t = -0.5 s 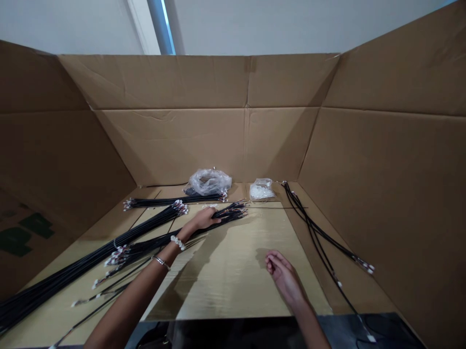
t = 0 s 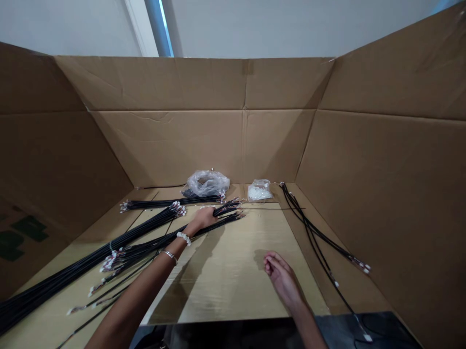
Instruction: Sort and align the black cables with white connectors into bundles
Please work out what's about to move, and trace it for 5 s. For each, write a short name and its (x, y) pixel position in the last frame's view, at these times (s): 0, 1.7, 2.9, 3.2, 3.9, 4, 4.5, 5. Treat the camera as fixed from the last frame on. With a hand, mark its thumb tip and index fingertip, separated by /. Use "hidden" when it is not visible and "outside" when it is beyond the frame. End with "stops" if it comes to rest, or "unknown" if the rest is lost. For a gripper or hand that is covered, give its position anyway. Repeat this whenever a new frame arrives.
loose bunch of black cables with white connectors: (167, 238) (168, 237) (170, 237) (169, 236) (169, 238) (170, 239) (172, 238) (181, 245)
left hand: (218, 219)/(215, 217) (221, 220)/(218, 221) (221, 223)/(219, 219) (222, 219)/(220, 215) (224, 223)/(220, 221) (223, 226)/(220, 223) (222, 227)/(219, 225) (228, 237)/(229, 231)

